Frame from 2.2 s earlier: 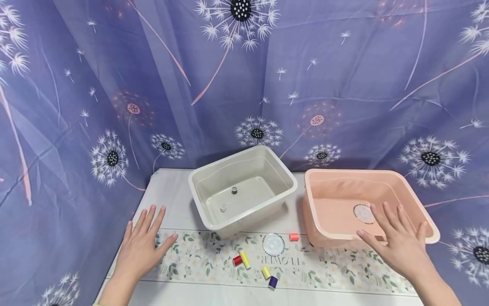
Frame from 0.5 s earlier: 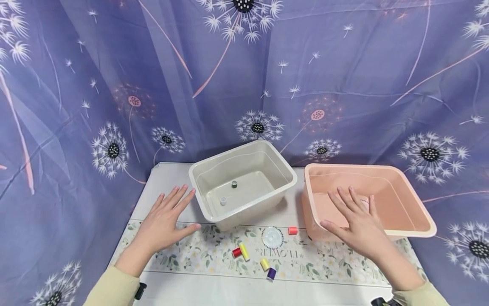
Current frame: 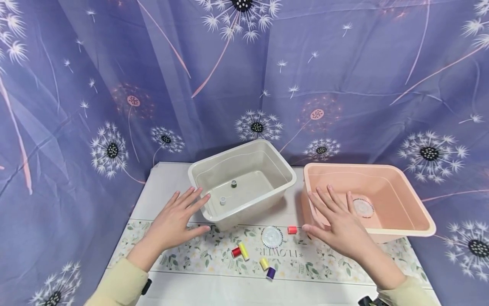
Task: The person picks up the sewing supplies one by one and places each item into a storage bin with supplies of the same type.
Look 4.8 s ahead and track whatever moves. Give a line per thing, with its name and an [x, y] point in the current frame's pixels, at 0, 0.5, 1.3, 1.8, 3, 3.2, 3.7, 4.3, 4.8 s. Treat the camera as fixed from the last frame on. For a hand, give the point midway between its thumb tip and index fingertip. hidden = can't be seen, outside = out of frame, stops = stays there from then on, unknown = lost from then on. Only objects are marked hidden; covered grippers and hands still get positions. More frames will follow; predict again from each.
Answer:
right hand: [308, 210] [290, 217] [273, 231] [265, 239] [249, 249] [248, 251] [245, 251] [243, 251] [241, 252]

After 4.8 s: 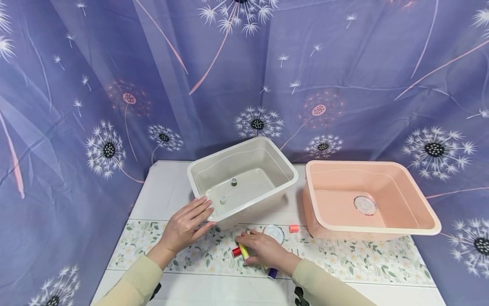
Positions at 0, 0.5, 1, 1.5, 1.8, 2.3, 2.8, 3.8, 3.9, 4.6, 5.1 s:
long yellow thread spool: [244, 251] [247, 250] [251, 247] [256, 240] [258, 229] [257, 208] [254, 189] [242, 169] [241, 168] [235, 168] [236, 166]
right hand: [242, 251] [245, 251] [249, 248] [254, 242] [257, 230] [257, 208] [254, 189] [242, 171] [241, 171] [236, 172] [239, 170]

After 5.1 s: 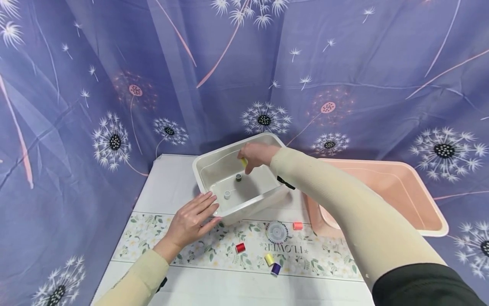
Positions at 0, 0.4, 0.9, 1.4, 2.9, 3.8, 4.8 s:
long yellow thread spool: [244, 162] [245, 163] [251, 185] stops
right hand: [245, 167] [247, 166] [248, 166] [251, 163] [258, 205] [254, 241] [246, 252]

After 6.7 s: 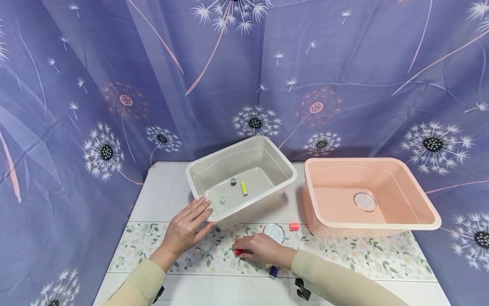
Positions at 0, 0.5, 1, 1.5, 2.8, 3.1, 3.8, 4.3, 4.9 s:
red thread spool: [238, 252] [241, 248] [247, 240] [252, 223] [243, 172] [239, 168] [233, 167] [229, 167] [230, 190]
right hand: [238, 253] [241, 250] [246, 241] [253, 222] [243, 174] [241, 172] [236, 171] stops

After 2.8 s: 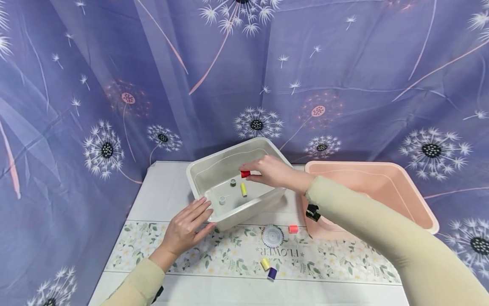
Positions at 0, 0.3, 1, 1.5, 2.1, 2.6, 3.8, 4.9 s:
red thread spool: [245, 173] [241, 169] [235, 168] [231, 168] [231, 191] stops
right hand: [245, 175] [243, 173] [237, 172] [234, 172] [235, 170] [240, 172] [255, 196] [271, 239]

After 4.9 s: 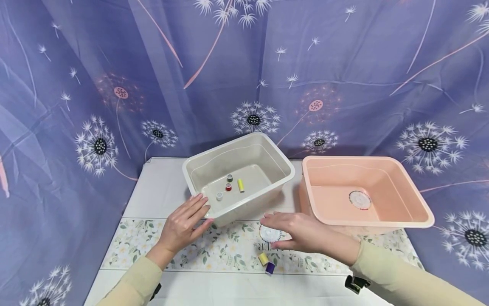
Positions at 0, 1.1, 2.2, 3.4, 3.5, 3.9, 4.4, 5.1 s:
short pale yellow thread spool: [264, 258] [264, 258] [263, 256] [261, 248] [261, 247] [260, 247] [257, 244] [256, 234]
dark purple thread spool: [270, 268] [270, 268] [270, 259] hidden hidden [273, 257] stops
right hand: [269, 235] [266, 260] [263, 258] [259, 249] [258, 249] [259, 248] [259, 245] [257, 235]

